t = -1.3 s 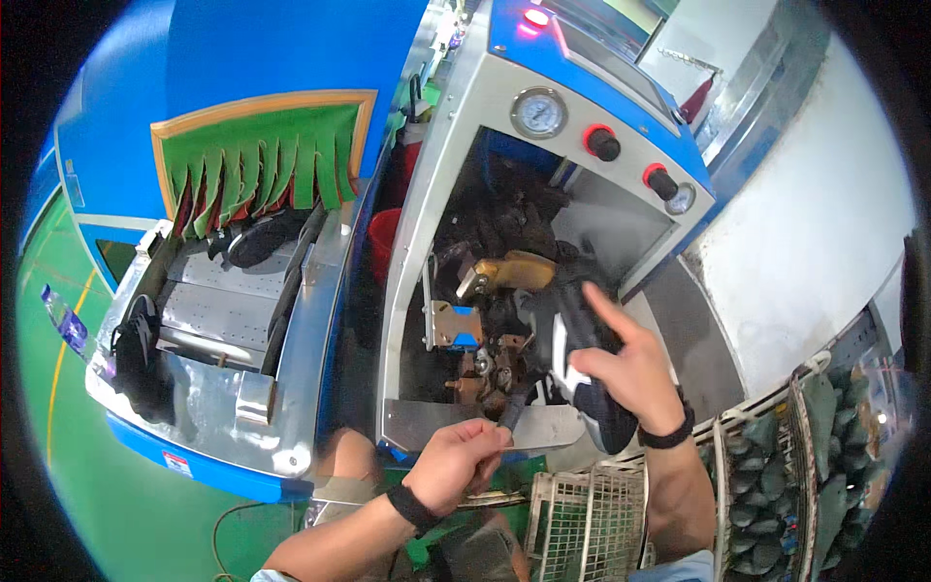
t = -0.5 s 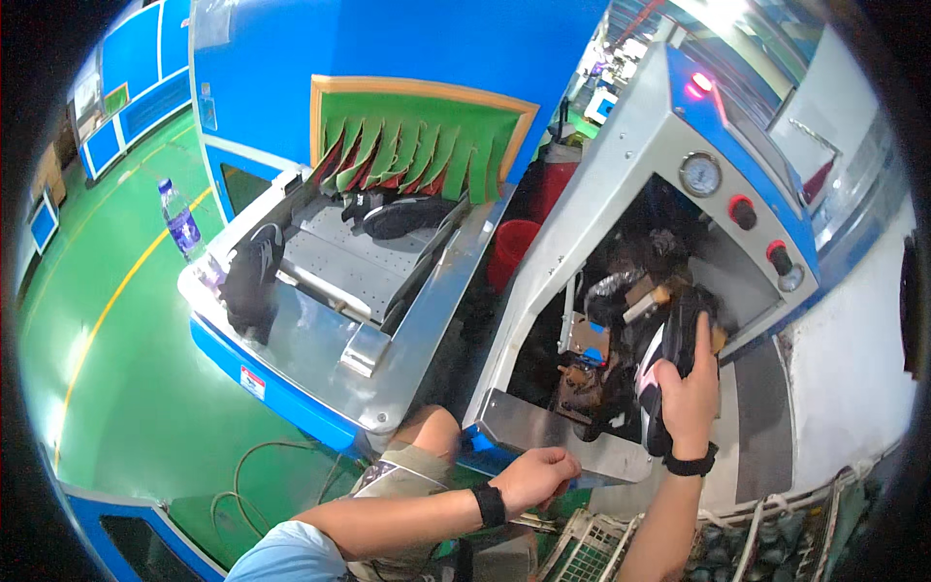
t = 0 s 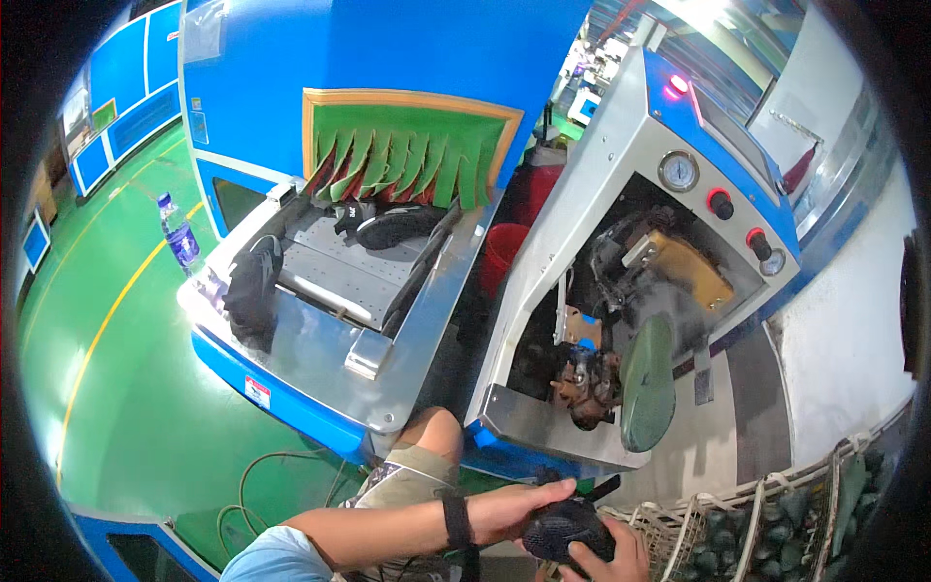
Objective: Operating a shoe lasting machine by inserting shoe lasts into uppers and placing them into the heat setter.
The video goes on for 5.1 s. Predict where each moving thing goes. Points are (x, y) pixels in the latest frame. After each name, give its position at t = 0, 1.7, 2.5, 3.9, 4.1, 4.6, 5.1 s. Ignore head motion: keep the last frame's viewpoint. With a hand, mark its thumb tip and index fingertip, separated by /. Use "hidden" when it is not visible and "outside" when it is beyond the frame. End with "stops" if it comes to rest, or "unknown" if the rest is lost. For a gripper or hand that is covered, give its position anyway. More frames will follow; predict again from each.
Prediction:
black sneaker with white stripes: (564, 531) (467, 514) (233, 399) hidden hidden hidden hidden
black sneaker with white stripes: (255, 287) hidden (202, 364) hidden hidden hidden hidden
black sneaker with white stripes: (397, 227) (397, 227) (397, 227) (410, 231) (411, 237) (496, 460) (530, 529)
left hand: (567, 483)/(577, 513) (411, 516)/(420, 494) (223, 445)/(207, 431) (399, 249)/(379, 241) (401, 250)/(375, 258) (450, 538)/(437, 491) (491, 538)/(480, 525)
right hand: (574, 566)/(582, 536) outside (580, 522)/(571, 524) (531, 562)/(532, 552) (516, 544)/(515, 535) (491, 496)/(538, 453) (516, 556)/(583, 514)

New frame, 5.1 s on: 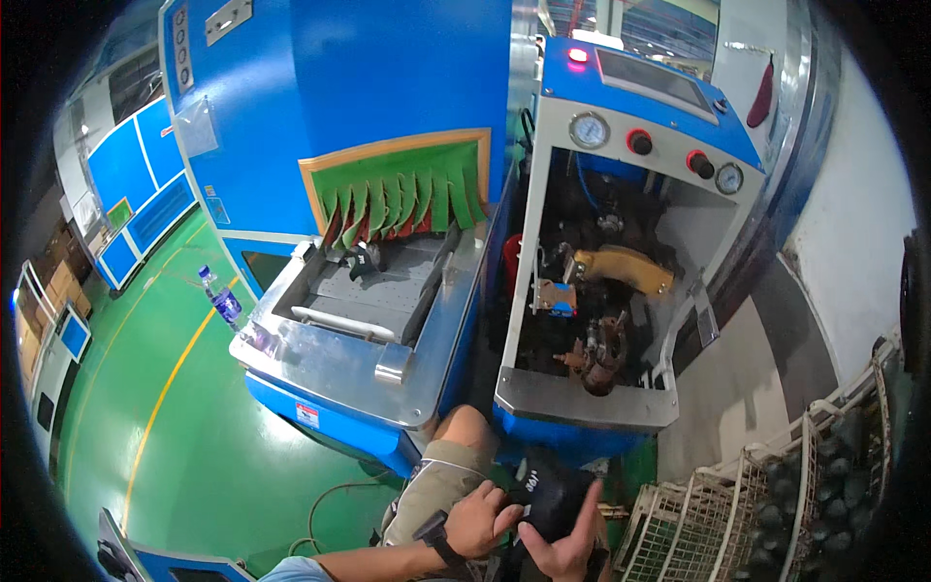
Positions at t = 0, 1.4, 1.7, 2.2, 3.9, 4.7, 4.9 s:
black sneaker with white stripes: (550, 498) (649, 320) (647, 311) (565, 508) (287, 329) (279, 332) (279, 332)
black sneaker with white stripes: (364, 259) (364, 259) (364, 259) (364, 259) (364, 259) (382, 275) (432, 415)
left hand: (520, 514)/(509, 504) (520, 470)/(525, 477) (522, 475)/(528, 480) (558, 471)/(576, 490) (275, 363)/(263, 357) (356, 282)/(363, 290) (385, 411)/(404, 396)
right hand: (534, 523)/(598, 475) (627, 283)/(652, 244) (635, 313)/(666, 247) (624, 491)/(639, 436) (712, 486)/(703, 484) (550, 481)/(557, 463) (461, 474)/(451, 436)

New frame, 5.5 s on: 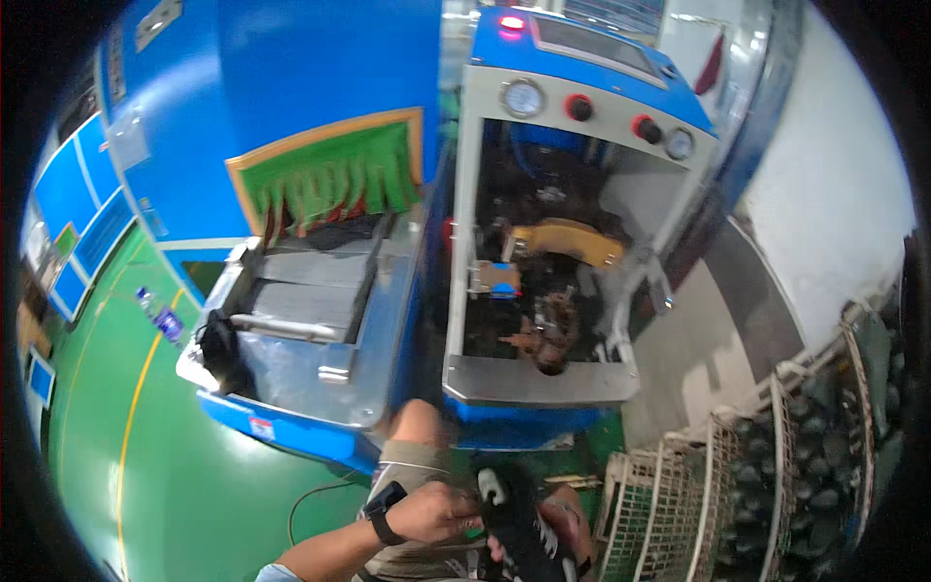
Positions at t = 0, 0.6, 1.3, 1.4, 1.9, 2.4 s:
black sneaker with white stripes: (516, 524) (603, 297) (598, 281) (597, 282) (546, 487) (524, 535)
green shoe last: hidden hidden hidden hidden (582, 314) (591, 431)
left hand: (486, 536)/(474, 527) (550, 371)/(556, 381) (555, 395)/(564, 407) (553, 410)/(561, 423) (537, 466)/(542, 486) (491, 537)/(490, 531)
right hand: (544, 512)/(517, 496) (589, 294)/(596, 237) (591, 267)/(607, 208) (592, 277)/(616, 218) (588, 457)/(597, 404) (584, 480)/(607, 434)

